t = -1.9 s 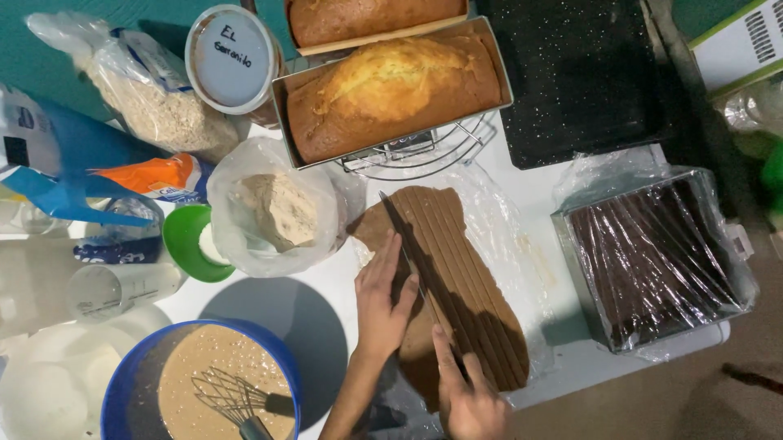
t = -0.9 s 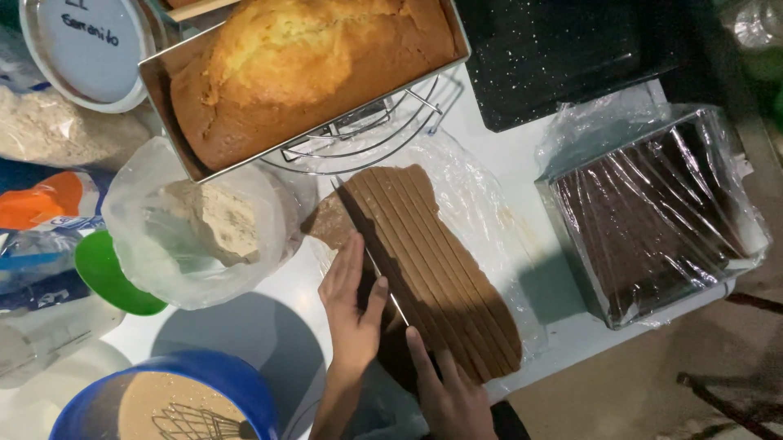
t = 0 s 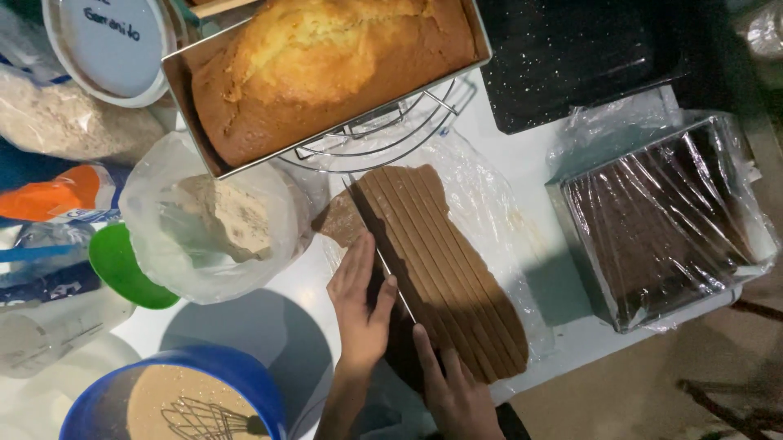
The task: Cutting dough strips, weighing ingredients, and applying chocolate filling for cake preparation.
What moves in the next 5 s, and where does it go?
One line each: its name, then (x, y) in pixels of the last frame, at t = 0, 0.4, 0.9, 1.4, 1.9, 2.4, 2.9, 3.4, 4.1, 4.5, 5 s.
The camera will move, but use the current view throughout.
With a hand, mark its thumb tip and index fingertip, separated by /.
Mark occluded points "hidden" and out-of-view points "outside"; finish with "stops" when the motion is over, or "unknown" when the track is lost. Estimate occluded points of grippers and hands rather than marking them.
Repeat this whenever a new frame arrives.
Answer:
large kitchen knife with black handle: (403, 299) (400, 309) (423, 349) (459, 400) outside outside outside outside outside (525, 433) (590, 408)
left hand: (392, 279)/(367, 238) (388, 285)/(363, 238) (380, 293)/(365, 252) (390, 300)/(369, 259) (394, 295)/(370, 255) (400, 320)/(408, 282) (427, 380)/(460, 340) (428, 375)/(461, 339) (453, 389)/(464, 354) (394, 405)/(374, 361) (368, 381)/(343, 344)
right hand: (433, 370)/(422, 332) (436, 395)/(417, 333) (446, 407)/(435, 342) outside/(471, 405) outside outside outside outside outside unknown

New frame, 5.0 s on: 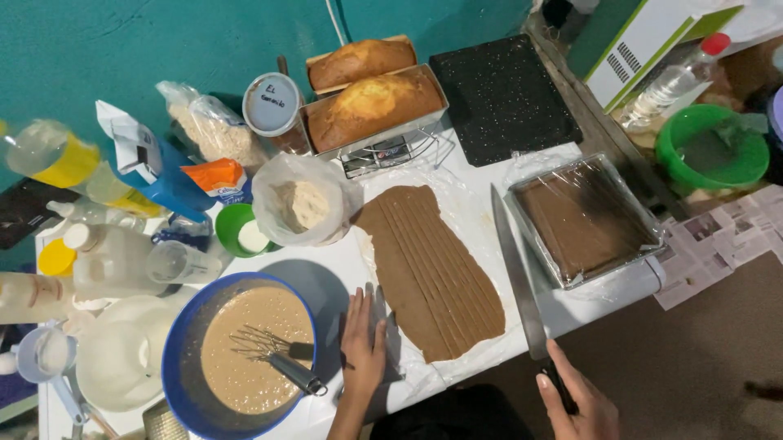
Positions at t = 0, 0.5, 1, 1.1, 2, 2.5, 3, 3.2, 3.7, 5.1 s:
large kitchen knife with black handle: (529, 312) (496, 271) (492, 254) (491, 250) (499, 242) stops
clear plastic wrap sheet: (585, 220) (585, 220) (585, 220) (585, 220) (585, 220) (585, 220) (585, 220) (588, 218) (576, 224) (555, 56)
left hand: (382, 319)/(367, 292) (376, 307)/(362, 281) (379, 307)/(366, 280) (380, 307)/(366, 281) (540, 304)/(535, 292) (529, 299)/(512, 262) (560, 309)/(545, 281) (564, 311)/(546, 288) (569, 303)/(545, 293) (531, 84)/(523, 90)
right hand: (545, 373)/(553, 344) (507, 332)/(505, 301) (508, 307)/(500, 280) (509, 305)/(504, 277) (622, 308)/(611, 295) (667, 266)/(662, 256) (655, 269)/(645, 263) (664, 244)/(663, 231) (649, 272)/(639, 254) (615, 46)/(615, 44)

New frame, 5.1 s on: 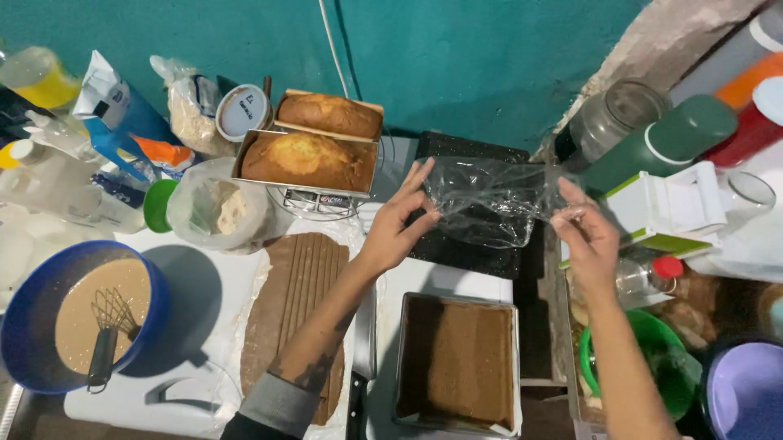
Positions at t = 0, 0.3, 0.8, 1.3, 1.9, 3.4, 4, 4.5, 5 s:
clear plastic wrap sheet: (492, 199) (475, 193) (471, 167) stops
square metal pan lined with dough: (458, 363) (458, 363) (458, 363) (461, 358) (469, 338) (456, 236) stops
white digital kitchen scale: (318, 200) (318, 200) (318, 200) (318, 200) (318, 200) (318, 200) (302, 202) (302, 206) (304, 213)
left hand: (436, 217)/(428, 218) (418, 215)/(418, 211) (412, 267)/(402, 239) (400, 368)/(393, 340) (402, 354)/(402, 331) (314, 340)/(303, 323) (289, 246)/(278, 211) (290, 220)/(272, 199) (276, 205)/(268, 200)
right hand: (557, 220)/(556, 219) (519, 217)/(520, 212) (476, 235)/(478, 223) (514, 304)/(521, 296) (532, 342)/(540, 335) (417, 264)/(420, 253) (333, 229)/(345, 208) (323, 224)/(345, 204) (328, 225)/(340, 215)

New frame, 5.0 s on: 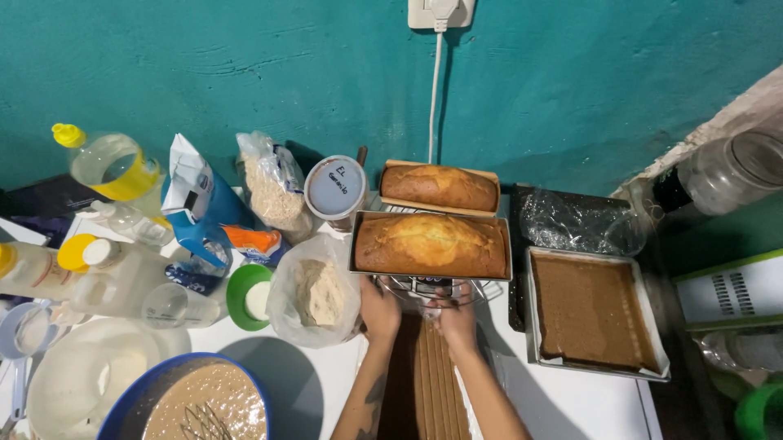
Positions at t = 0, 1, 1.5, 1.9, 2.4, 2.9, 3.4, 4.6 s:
square metal pan lined with dough: (593, 312) (593, 312) (593, 312) (593, 312) (593, 312) (593, 312) (588, 306) (615, 417)
white digital kitchen scale: (422, 287) outside outside outside outside outside stops
right hand: (440, 296)/(448, 282) outside outside outside outside (672, 403)/(664, 387) (647, 344)/(638, 330) outside/(670, 438)

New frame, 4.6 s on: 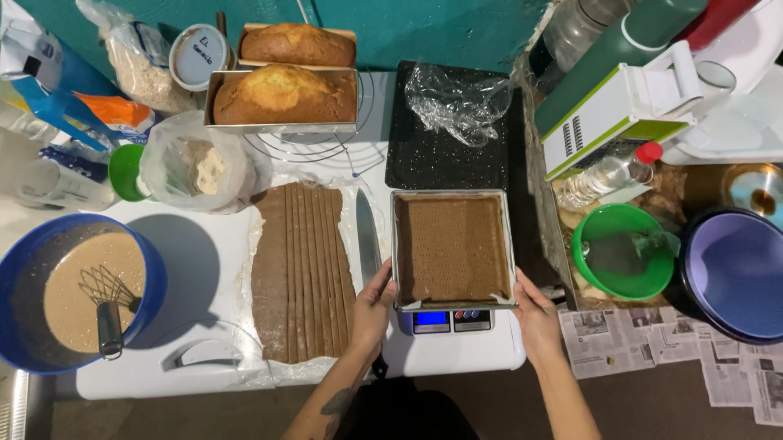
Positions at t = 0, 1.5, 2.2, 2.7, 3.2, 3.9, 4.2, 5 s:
steel pot of dark filling: hidden hidden outside outside outside (767, 329) (554, 350) (381, 366)
wooden spoon: hidden hidden outside outside outside outside (528, 319) (417, 327)
left hand: (395, 283)/(390, 262) (325, 306)/(313, 283) (524, 300)/(517, 263) (575, 355)/(566, 324) (613, 369)/(595, 331) (627, 343)/(587, 280) (473, 359)/(470, 282) (319, 369)/(344, 292)
right hand: (519, 287)/(513, 272) (517, 346)/(535, 341) (743, 355)/(756, 348) outside outside (727, 382)/(770, 252) (592, 358)/(598, 318) (435, 357)/(454, 347)

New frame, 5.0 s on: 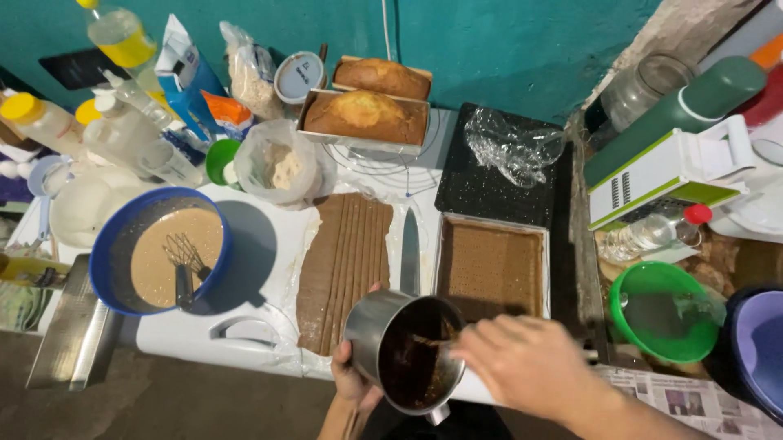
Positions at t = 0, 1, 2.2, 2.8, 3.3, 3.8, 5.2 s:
steel pot of dark filling: (405, 350) (414, 336) (429, 310) (429, 281) (420, 275) (423, 257) (477, 235)
wooden spoon: (438, 343) hidden (428, 319) (438, 317) (451, 269) (455, 275) (452, 307)
left hand: (349, 346)/(378, 290) (359, 319)/(391, 274) (373, 292)/(406, 266) (379, 276)/(399, 245) (372, 260)/(395, 230) (381, 251)/(395, 210) (459, 236)/(446, 186)
right hand: (453, 354)/(472, 350) (461, 336)/(441, 299) (470, 323)/(454, 313) (458, 312)/(470, 324) (481, 274)/(461, 253) (478, 269)/(479, 260) (481, 305)/(489, 307)

